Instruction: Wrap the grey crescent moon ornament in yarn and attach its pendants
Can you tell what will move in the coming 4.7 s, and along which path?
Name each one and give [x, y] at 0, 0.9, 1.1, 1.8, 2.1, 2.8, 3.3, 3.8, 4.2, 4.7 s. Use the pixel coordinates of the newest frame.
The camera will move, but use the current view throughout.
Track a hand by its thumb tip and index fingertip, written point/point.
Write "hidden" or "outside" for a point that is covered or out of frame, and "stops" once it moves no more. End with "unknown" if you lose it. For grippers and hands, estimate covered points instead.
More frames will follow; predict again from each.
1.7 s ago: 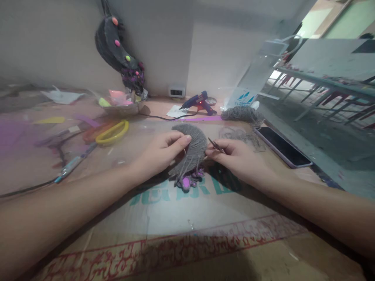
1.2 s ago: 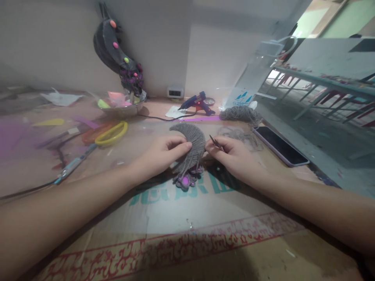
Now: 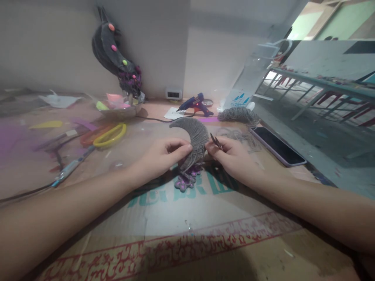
grey yarn crescent moon with purple flower pendants: [197, 143] [194, 150] [194, 151] [194, 155] [195, 150] [194, 151] [191, 155] stops
small black thread snips: [217, 143] [215, 147] [213, 150] [215, 155] [213, 154] [214, 158] [206, 154] stops
left hand: [193, 147]/[188, 158] [192, 146]/[180, 160] [192, 145]/[181, 157] [193, 148]/[180, 161] [193, 143]/[180, 157] [194, 145]/[186, 157] [192, 148]/[182, 162] stops
right hand: [205, 143]/[207, 155] [203, 148]/[208, 158] [200, 154]/[204, 161] [199, 156]/[211, 166] [198, 155]/[210, 163] [200, 158]/[204, 163] [208, 155]/[203, 148] [206, 159]/[203, 153] stops

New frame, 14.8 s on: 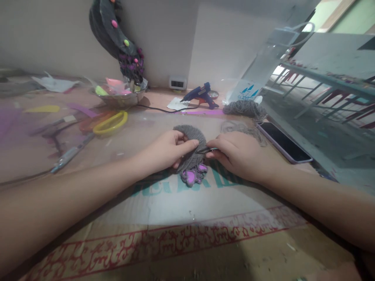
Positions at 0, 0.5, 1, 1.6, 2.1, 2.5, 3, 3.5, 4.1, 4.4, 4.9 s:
left hand: [198, 142]/[192, 154] [199, 141]/[190, 154] [197, 139]/[187, 149] [198, 140]/[188, 150] [199, 140]/[188, 149] [199, 139]/[189, 151] [200, 140]/[188, 149] stops
right hand: [206, 154]/[209, 148] [211, 148]/[210, 141] [212, 149]/[211, 144] [211, 148]/[211, 144] [211, 147]/[211, 144] [212, 147]/[211, 144] stops

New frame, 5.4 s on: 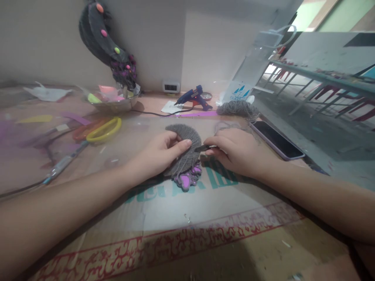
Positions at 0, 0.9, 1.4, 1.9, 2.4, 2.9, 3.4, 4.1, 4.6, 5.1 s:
small black thread snips: [205, 148] [205, 147] [206, 147] [205, 147] [205, 148] [204, 146] [206, 147] [207, 150] [206, 149] [207, 139]
right hand: [208, 148]/[206, 144] [207, 148]/[206, 144] [208, 149]/[206, 145] [207, 148]/[206, 145] [207, 148]/[204, 145] [206, 147]/[205, 144] [207, 148]/[206, 145] [205, 151]/[204, 146] [205, 150]/[203, 147] [209, 143]/[205, 137]

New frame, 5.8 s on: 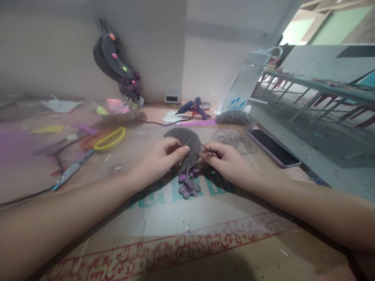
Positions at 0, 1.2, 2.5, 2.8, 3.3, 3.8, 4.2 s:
left hand: [190, 148]/[181, 158] [195, 157]/[185, 164] [185, 158]/[183, 164] [193, 155]/[178, 163] [184, 150]/[179, 163] [187, 140]/[181, 162] [184, 152]/[180, 163]
right hand: [199, 153]/[203, 162] [194, 159]/[207, 166] [195, 160]/[205, 166] [195, 157]/[204, 165] [197, 154]/[204, 163] stops

